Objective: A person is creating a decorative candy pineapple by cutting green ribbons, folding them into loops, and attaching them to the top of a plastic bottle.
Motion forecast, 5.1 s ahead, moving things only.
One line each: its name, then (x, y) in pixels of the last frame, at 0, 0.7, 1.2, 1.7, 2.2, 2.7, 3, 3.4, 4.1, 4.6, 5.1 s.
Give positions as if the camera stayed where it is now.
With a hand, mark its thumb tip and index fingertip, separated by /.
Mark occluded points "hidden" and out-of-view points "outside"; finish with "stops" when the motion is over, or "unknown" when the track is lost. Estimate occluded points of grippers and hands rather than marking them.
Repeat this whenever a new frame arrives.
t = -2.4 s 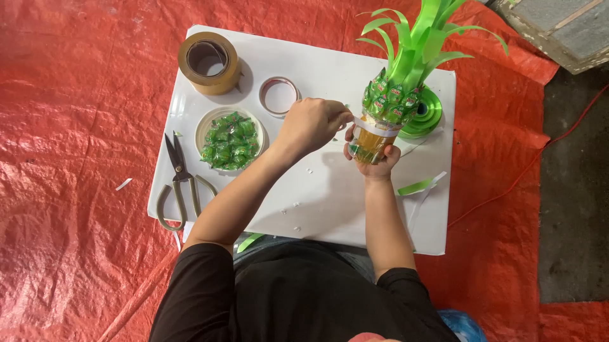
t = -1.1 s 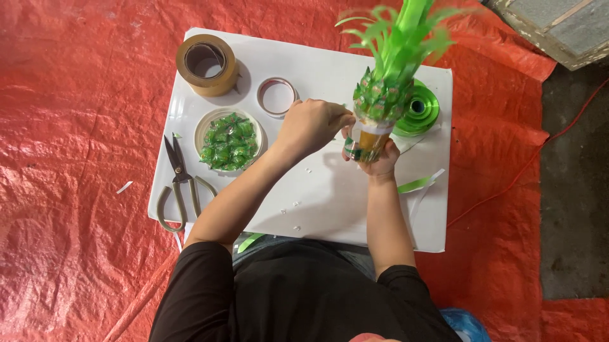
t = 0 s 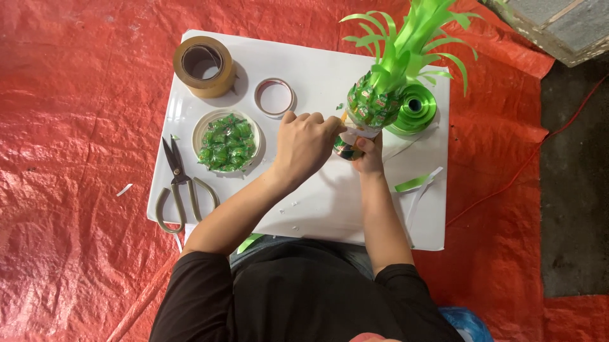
candy pineapple with green ribbon leaves: (375, 101) (385, 106) (385, 107) (385, 116) (376, 107) (374, 97) (366, 99) (368, 103) (365, 99) (350, 101) (356, 105)
left hand: (337, 128)/(334, 130) (337, 121)/(331, 126) (341, 119)/(337, 126) (345, 128)/(342, 132) (341, 124)/(338, 124) (337, 128)/(334, 121) (336, 130)/(334, 130) (334, 129)/(336, 131) (322, 131)/(317, 111) (298, 157)/(282, 125) (195, 201)/(169, 184)
right hand: (354, 135)/(362, 108) (370, 145)/(370, 115) (373, 143)/(373, 114) (374, 143)/(373, 115) (371, 139)/(370, 113) (363, 136)/(364, 108) (368, 138)/(362, 113) (349, 139)/(357, 109) (340, 129)/(364, 100) (333, 130)/(351, 104) (331, 131)/(355, 103)

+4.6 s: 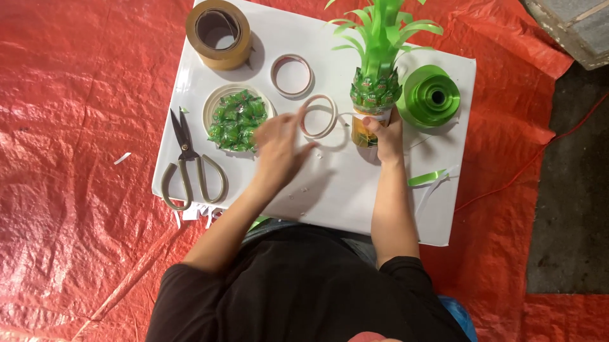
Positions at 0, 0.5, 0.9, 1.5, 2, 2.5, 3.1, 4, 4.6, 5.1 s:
candy pineapple with green ribbon leaves: (375, 88) (381, 93) (398, 92) (399, 88) (395, 86) (392, 87) (395, 94) (393, 96) (392, 88) (405, 82)
metal scissors: (187, 155) (187, 155) (200, 178) (337, 174) (332, 153) (333, 148) (334, 155) (331, 156) (320, 153) (325, 165)
white double-sided tape roll: (318, 116) (319, 117) (339, 125) (341, 125) (333, 119) (332, 117) (331, 118) (330, 119) (327, 119) (331, 129)
left hand: (316, 144)/(303, 108) (204, 180)/(178, 161) (232, 198)/(199, 170) (334, 192)/(338, 168) (327, 175)/(329, 146) (327, 168)/(330, 138) (330, 168)/(339, 139) (327, 169)/(336, 143) (327, 170)/(336, 148) (314, 193)/(337, 166)
right hand: (355, 117)/(375, 91) (351, 119)/(379, 91) (365, 117)/(394, 93) (371, 114)/(397, 94) (376, 116)/(389, 96) (375, 117)/(384, 97) (383, 125)/(388, 99) (385, 129)/(387, 101) (382, 122)/(369, 102) (404, 114)/(382, 103)

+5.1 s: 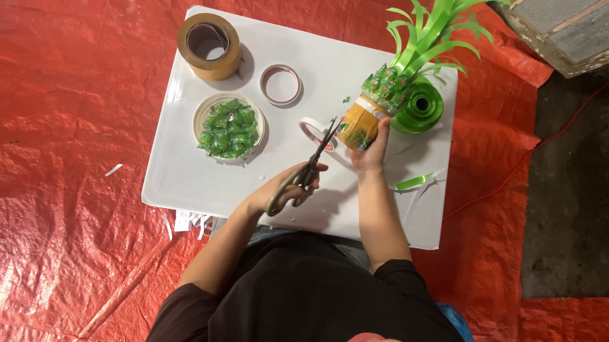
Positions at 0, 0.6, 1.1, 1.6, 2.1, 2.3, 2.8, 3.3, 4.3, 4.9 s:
candy pineapple with green ribbon leaves: (387, 88) (383, 88) (402, 97) (405, 98) (398, 103) (401, 102) (412, 102) (419, 103) (381, 95) (376, 105)
metal scissors: (310, 167) (313, 145) (315, 143) (161, 132) (188, 152) (191, 155) (199, 152) stops
white double-sided tape roll: (318, 134) (333, 135) (341, 146) (343, 147) (341, 144) (343, 141) (346, 146) (346, 151) (223, 39) (223, 39)
left hand: (301, 196)/(323, 169) (300, 178)/(335, 150) (295, 174)/(336, 151) (176, 156)/(155, 133) (205, 172)/(170, 157) (205, 174)/(171, 155) (343, 138)/(359, 126) (344, 129)/(344, 126) (180, 17)/(169, 14) (356, 128)/(357, 125)
right hand: (387, 118)/(366, 108) (399, 123)/(355, 96) (413, 137)/(363, 99) (419, 141)/(367, 100) (412, 143)/(358, 101) (412, 142)/(361, 100) (425, 142)/(371, 104) (429, 139)/(378, 106) (371, 122)/(353, 106) (358, 131)/(364, 108)

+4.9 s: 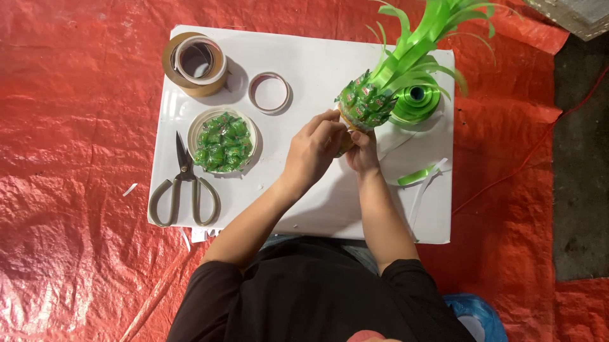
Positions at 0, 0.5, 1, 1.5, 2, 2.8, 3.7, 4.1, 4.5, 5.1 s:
candy pineapple with green ribbon leaves: (366, 102) (363, 104) (357, 105) (350, 107) (352, 104) (350, 100) (368, 101) (353, 104) (361, 100) (353, 91)
white tape backing strip: hidden hidden hidden hidden hidden hidden hidden (317, 118) (317, 116) (308, 107)
left hand: (343, 131)/(343, 128) (336, 134)/(334, 130) (331, 131)/(330, 127) (321, 129)/(320, 126) (325, 132)/(324, 129) (323, 129)/(318, 132) (331, 146)/(310, 118) (345, 138)/(311, 109) (321, 126)/(292, 105) (311, 114)/(318, 102)
right hand: (351, 131)/(355, 107) (344, 133)/(353, 105) (339, 136)/(348, 105) (329, 137)/(346, 104) (331, 136)/(350, 102) (335, 130)/(355, 101) (356, 137)/(347, 108) (356, 131)/(351, 106) (366, 131)/(351, 106) (364, 124)/(353, 100)

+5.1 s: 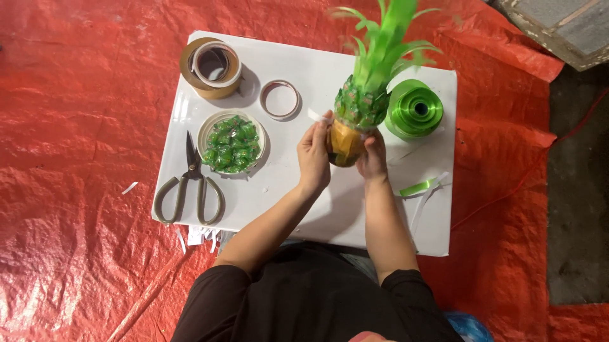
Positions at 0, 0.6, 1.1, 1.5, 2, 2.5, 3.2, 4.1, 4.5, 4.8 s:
candy pineapple with green ribbon leaves: (362, 104) (385, 99) (369, 133) (397, 88) (351, 96) (328, 66) (329, 41) (335, 86) (330, 86) (326, 88)
white tape backing strip: (318, 116) (325, 106) (285, 65) (317, 202) (296, 220) stops
left hand: (321, 123)/(327, 112) (302, 104)/(308, 99) (286, 63)/(290, 61) (321, 163)/(327, 168) (366, 144)/(343, 106) (331, 113)/(328, 80) (316, 86)/(314, 40) (331, 124)/(324, 83) (332, 122)/(319, 74) (331, 121)/(324, 96)
right hand: (370, 136)/(360, 113) (344, 141)/(364, 110) (356, 142)/(367, 114) (364, 129)/(386, 105) (332, 137)/(389, 111) (344, 130)/(377, 106) (342, 130)/(370, 107) (342, 127)/(369, 106) (346, 126)/(381, 107) (341, 122)/(364, 107)

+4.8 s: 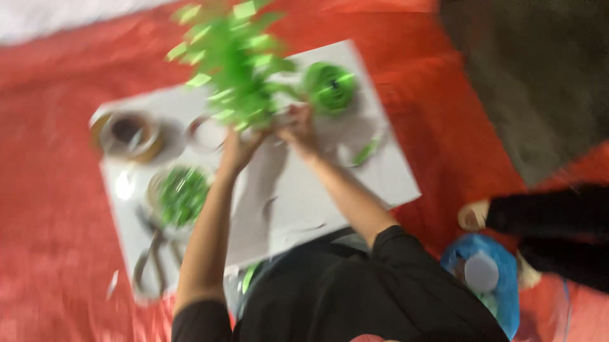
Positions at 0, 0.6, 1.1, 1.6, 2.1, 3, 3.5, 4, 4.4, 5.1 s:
candy pineapple with green ribbon leaves: (249, 103) (262, 108) (264, 105) (262, 102) (267, 102) stops
white tape backing strip: (279, 226) (279, 226) (279, 226) (279, 226) (279, 226) (279, 226) (286, 228) (276, 175) (243, 153) (243, 153)
green wrapped candy: hidden hidden hidden (181, 202) (227, 187) (255, 173) (302, 150) (368, 154) (304, 158) (274, 151)
left hand: (269, 128)/(252, 110) (144, 213)/(146, 191) (190, 218)/(195, 203) (175, 199)/(175, 188) (223, 196)/(218, 183) (232, 191)/(235, 180) (268, 209)/(269, 209) (266, 188)/(262, 189) (293, 177)/(284, 165) (258, 169)/(259, 163)
right hand: (280, 124)/(293, 102) (255, 140)/(262, 109) (257, 134)/(287, 95) (256, 141)/(285, 99) (234, 181)/(226, 172) (257, 165)/(261, 164) (306, 139)/(309, 138) (372, 144)/(377, 148) (300, 147)/(306, 148) (273, 144)/(262, 146)

